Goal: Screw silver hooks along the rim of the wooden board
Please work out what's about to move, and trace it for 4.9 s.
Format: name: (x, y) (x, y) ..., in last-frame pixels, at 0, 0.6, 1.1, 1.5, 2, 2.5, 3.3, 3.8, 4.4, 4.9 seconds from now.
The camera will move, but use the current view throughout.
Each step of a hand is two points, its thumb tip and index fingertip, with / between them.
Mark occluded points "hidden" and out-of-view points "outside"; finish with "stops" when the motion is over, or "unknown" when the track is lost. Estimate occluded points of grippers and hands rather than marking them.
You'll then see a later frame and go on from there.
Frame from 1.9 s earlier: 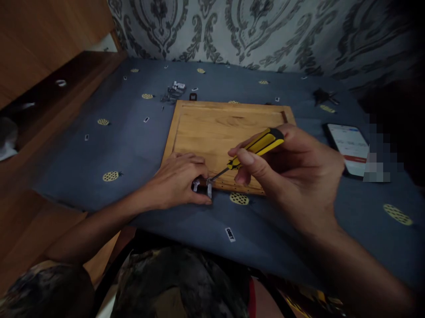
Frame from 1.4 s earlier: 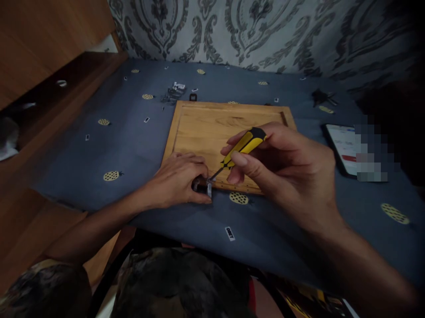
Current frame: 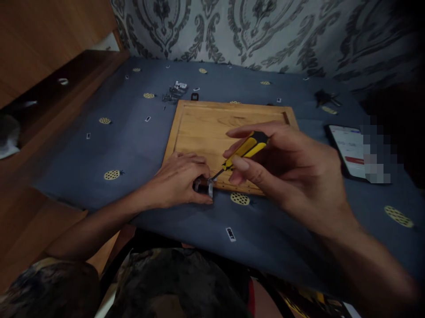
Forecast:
yellow and black screwdriver: (242, 152) (233, 142) (232, 144) (252, 142) (247, 145) (244, 152) (240, 151) (268, 140) (249, 149) (247, 150)
right hand: (217, 168)/(233, 153) (210, 153)/(224, 150) (210, 157)/(225, 151) (225, 144)/(255, 153) (221, 153)/(249, 158) (216, 166)/(237, 163) (212, 169)/(235, 165) (239, 143)/(248, 145) (228, 151)/(235, 154) (225, 160)/(232, 158)

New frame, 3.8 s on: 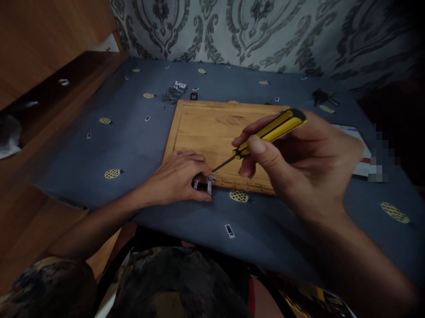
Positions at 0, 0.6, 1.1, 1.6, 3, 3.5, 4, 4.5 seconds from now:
yellow and black screwdriver: (264, 136) (246, 146) (245, 147) (246, 149) (243, 149) (239, 147) (251, 145) (245, 148)
right hand: (236, 139)/(246, 142) (225, 147)/(233, 151) (223, 156)/(230, 155) (212, 161)/(244, 164) (217, 168)/(229, 162) (207, 164)/(233, 165) (219, 151)/(243, 159) (214, 161)/(239, 162)

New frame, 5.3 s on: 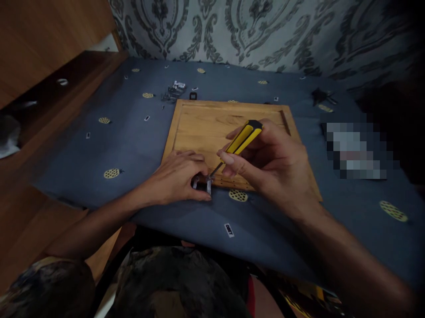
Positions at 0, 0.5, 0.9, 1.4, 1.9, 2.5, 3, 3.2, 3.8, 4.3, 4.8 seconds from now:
yellow and black screwdriver: (238, 145) (235, 145) (252, 140) (243, 145) (240, 149) (265, 137) (247, 144) (246, 146) (243, 148) (246, 149) (258, 144)
right hand: (212, 161)/(227, 148) (205, 164)/(225, 161) (214, 155)/(237, 152) (209, 158)/(229, 157) (215, 171)/(223, 160) (232, 141)/(246, 142) (214, 156)/(233, 156) (214, 159)/(233, 157) (216, 166)/(223, 153) (210, 164)/(235, 163) (223, 149)/(244, 156)

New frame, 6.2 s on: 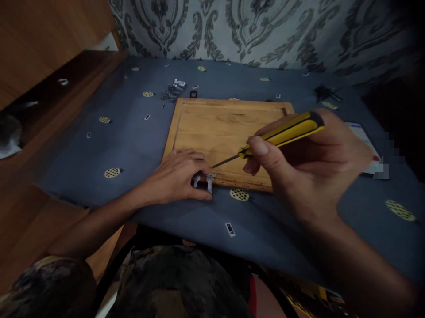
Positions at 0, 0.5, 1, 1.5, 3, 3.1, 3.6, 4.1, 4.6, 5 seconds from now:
yellow and black screwdriver: (274, 138) (249, 146) (243, 151) (245, 145) (248, 148) (247, 150) (268, 144) (254, 148) (250, 149) (248, 153)
right hand: (231, 143)/(262, 153) (216, 155)/(249, 161) (219, 166)/(233, 164) (216, 159)/(239, 155) (227, 158)/(233, 155) (223, 164)/(236, 162) (233, 145)/(261, 159) (228, 148)/(250, 159) (225, 154)/(242, 159) (219, 167)/(231, 157)

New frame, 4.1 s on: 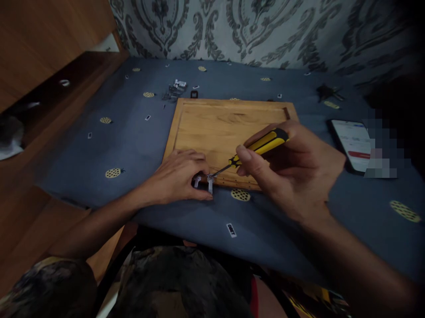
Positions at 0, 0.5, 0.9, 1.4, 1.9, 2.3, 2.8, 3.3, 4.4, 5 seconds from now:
yellow and black screwdriver: (255, 148) (251, 150) (250, 153) (244, 152) (252, 145) (256, 142) (247, 148) (245, 150) (250, 147) (245, 150)
right hand: (229, 148)/(252, 160) (226, 155)/(243, 160) (220, 167)/(231, 157) (216, 176)/(248, 163) (219, 157)/(245, 150) (228, 148)/(246, 148) (218, 160)/(243, 156) (217, 170)/(236, 162) (220, 158)/(244, 160) (222, 164)/(230, 157)

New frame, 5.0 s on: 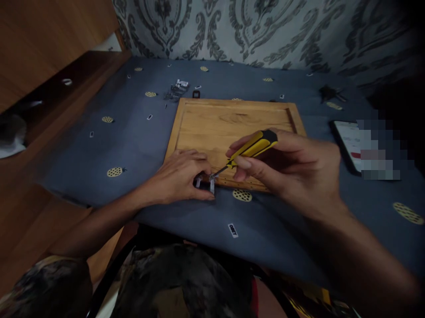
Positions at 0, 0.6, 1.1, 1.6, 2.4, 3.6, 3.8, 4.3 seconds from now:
yellow and black screwdriver: (248, 149) (275, 141) (252, 148) (247, 151) (273, 141) (250, 148) (250, 148) (264, 143)
right hand: (225, 164)/(233, 156) (241, 145)/(257, 153) (228, 155)/(241, 160) (223, 169)/(236, 172) (233, 147)/(259, 159) (218, 171)/(234, 160) (217, 170)/(237, 164) (224, 156)/(244, 154)

